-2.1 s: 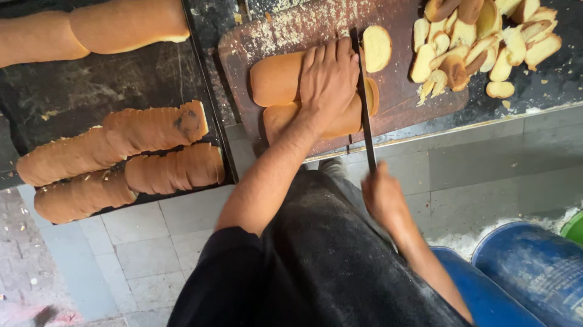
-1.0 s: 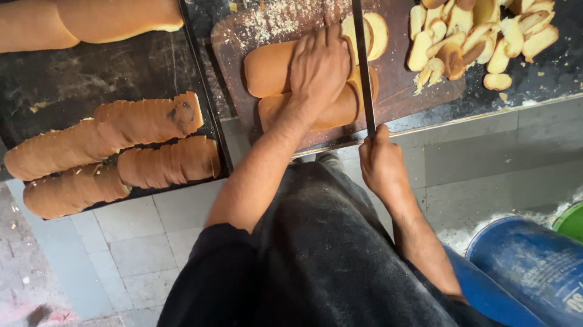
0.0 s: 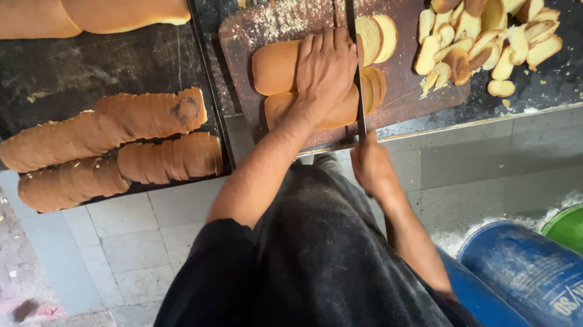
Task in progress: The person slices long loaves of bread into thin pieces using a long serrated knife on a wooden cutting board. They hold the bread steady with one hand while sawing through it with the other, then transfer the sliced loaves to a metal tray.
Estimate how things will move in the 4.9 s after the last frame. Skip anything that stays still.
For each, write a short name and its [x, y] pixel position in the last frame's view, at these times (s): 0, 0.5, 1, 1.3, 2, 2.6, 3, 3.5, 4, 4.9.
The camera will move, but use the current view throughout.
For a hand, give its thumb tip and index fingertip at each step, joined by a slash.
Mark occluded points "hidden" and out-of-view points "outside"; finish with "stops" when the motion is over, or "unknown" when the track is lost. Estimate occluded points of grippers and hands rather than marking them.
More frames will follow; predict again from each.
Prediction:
long serrated knife: [357, 73] [358, 81] [360, 94] [357, 136] [361, 86] [355, 78] [353, 78] [358, 74] [358, 95] [352, 116]
left hand: [354, 49]/[344, 38] [356, 47]/[348, 36] [356, 46]/[345, 37] [354, 49]/[343, 33] [350, 50]/[342, 41] [350, 50]/[340, 39] [351, 50]/[341, 45] [347, 47]/[339, 35] [345, 53]/[334, 41] [342, 52]/[333, 45]
right hand: [358, 151]/[367, 147] [356, 134]/[365, 128] [357, 148]/[365, 145] [356, 168]/[365, 167] [360, 164]/[370, 158] [356, 145]/[366, 141] [352, 145]/[360, 140] [361, 142]/[368, 137] [358, 168]/[368, 164] [350, 169]/[359, 164]

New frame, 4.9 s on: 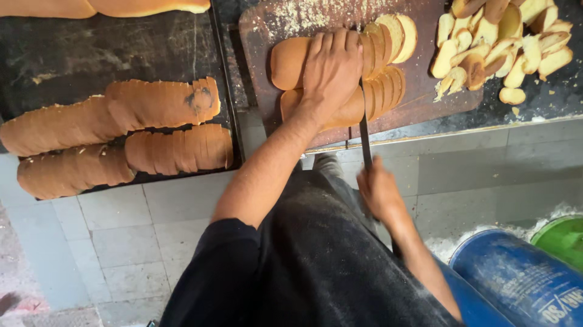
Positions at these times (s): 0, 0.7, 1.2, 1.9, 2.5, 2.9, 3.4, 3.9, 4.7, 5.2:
long serrated knife: [363, 114] [376, 77] [362, 83] [363, 111] [357, 140] [356, 76] [351, 78] [349, 85] [349, 88] [352, 97]
golden-brown bread loaf: [305, 60] [306, 62] [361, 55] [363, 56] [362, 56] [358, 52] stops
left hand: [361, 47]/[352, 39] [355, 44]/[350, 31] [357, 47]/[348, 29] [360, 46]/[350, 31] [358, 47]/[348, 37] [345, 46]/[337, 33] [346, 46]/[338, 34] [347, 48]/[339, 33] [348, 50]/[339, 35] [343, 50]/[334, 32]
right hand: [359, 167]/[369, 162] [370, 146]/[378, 142] [360, 157]/[370, 149] [364, 170]/[373, 165] [355, 172]/[363, 168] [358, 144]/[366, 140] [352, 146]/[361, 142] [351, 150]/[360, 145] [350, 151]/[359, 149] [354, 162]/[364, 160]

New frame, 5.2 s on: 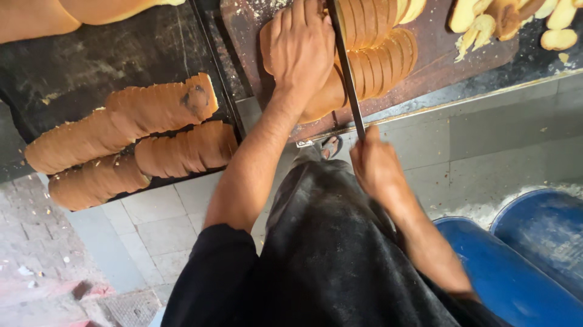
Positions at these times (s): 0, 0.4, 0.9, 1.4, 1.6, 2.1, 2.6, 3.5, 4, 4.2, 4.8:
long serrated knife: [346, 71] [344, 68] [349, 92] [351, 105] [339, 62] [338, 45] [344, 76] [342, 79] [342, 103] [347, 121] [337, 53]
left hand: [328, 19]/[316, 0] [329, 18]/[316, 3] [328, 18]/outside [328, 18]/[315, 1] [328, 20]/[316, 6] [324, 17]/[314, 6] [322, 21]/[308, 4] [322, 22]/[310, 8] [323, 22]/[310, 11] [323, 22]/[310, 8] [317, 19]/[306, 7]
right hand: [355, 143]/[367, 139] [353, 133]/[363, 127] [361, 160]/[372, 152] [355, 162]/[366, 157] [344, 132]/[353, 126] [351, 129]/[361, 122] [353, 156]/[364, 151] [350, 153]/[361, 147] [344, 145]/[354, 139] [348, 157]/[358, 149] [348, 132]/[359, 126]

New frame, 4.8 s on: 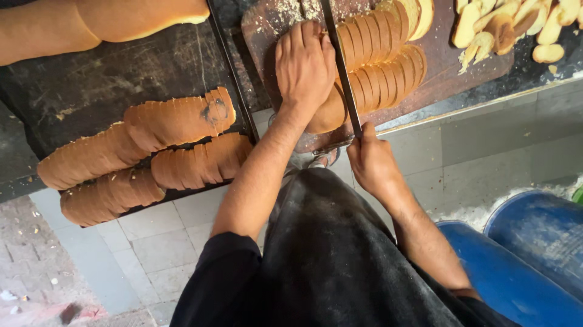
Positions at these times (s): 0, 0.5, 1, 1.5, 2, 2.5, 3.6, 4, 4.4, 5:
long serrated knife: [342, 68] [339, 68] [343, 86] [348, 114] [347, 134] [335, 62] [346, 106] [349, 135] [347, 141] [332, 78]
left hand: [324, 38]/[314, 27] [327, 37]/[317, 28] [326, 38]/[315, 26] [324, 38]/[316, 28] [323, 38]/[317, 30] [317, 38]/[311, 31] [319, 41]/[307, 31] [317, 42]/[311, 36] [316, 40]/[310, 34] [307, 42]/[303, 36]
right hand: [353, 141]/[363, 135] [351, 140]/[361, 136] [355, 163]/[365, 157] [355, 169]/[364, 163] [350, 170]/[358, 164] [350, 143]/[360, 138] [356, 179]/[366, 176] [355, 176]/[363, 172] [352, 179]/[360, 175] [346, 154]/[355, 150]

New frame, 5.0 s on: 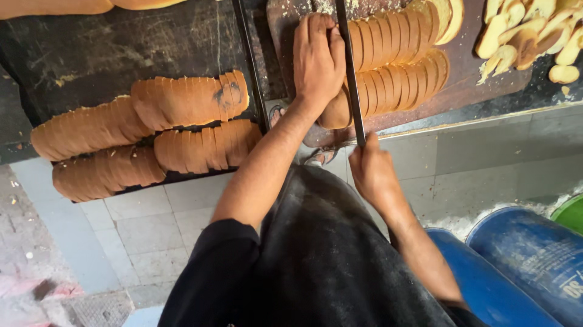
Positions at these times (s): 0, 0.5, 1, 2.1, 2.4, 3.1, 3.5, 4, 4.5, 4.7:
long serrated knife: [351, 73] [355, 102] [352, 97] [354, 73] [345, 66] [341, 86] [343, 105] [341, 113] [342, 81] [338, 80]
left hand: [333, 32]/[330, 26] [334, 32]/[329, 25] [335, 34]/[331, 26] [329, 33]/[328, 27] [328, 41]/[327, 29] [325, 40]/[323, 30] [324, 40]/[323, 29] [325, 40]/[325, 31] [320, 36]/[320, 23] [315, 42]/[310, 18]
right hand: [356, 151]/[365, 148] [360, 174]/[367, 168] [355, 167]/[363, 163] [359, 152]/[368, 149] [350, 150]/[361, 145] [343, 155]/[353, 150] [342, 151]/[352, 148] [341, 154]/[350, 150] [351, 153]/[361, 150] [346, 147]/[357, 144]

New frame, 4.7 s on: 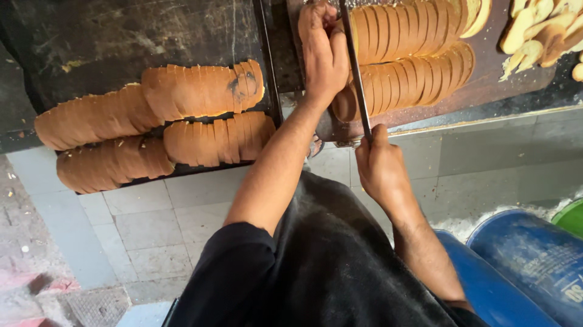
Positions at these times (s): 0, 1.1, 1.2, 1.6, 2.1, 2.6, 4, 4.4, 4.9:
long serrated knife: [355, 71] [356, 82] [359, 103] [358, 112] [352, 131] [351, 91] [328, 78] [333, 86] [330, 88]
golden-brown bread loaf: [403, 84] [403, 80] [403, 78] [404, 80] [401, 79] [404, 79] [404, 66] [401, 68] [397, 71]
left hand: [334, 31]/[330, 4] [339, 28]/[341, 9] [339, 27]/[342, 9] [340, 27]/[343, 2] [339, 27]/[340, 3] [339, 19]/[342, 5] [324, 93]/[317, 73] stops
right hand: [361, 142]/[372, 138] [362, 158]/[373, 156] [363, 173]/[374, 171] [357, 171]/[368, 168] [352, 168]/[361, 165] [351, 150]/[360, 146] [349, 154]/[356, 152] [346, 160]/[354, 154] [343, 159]/[352, 157]

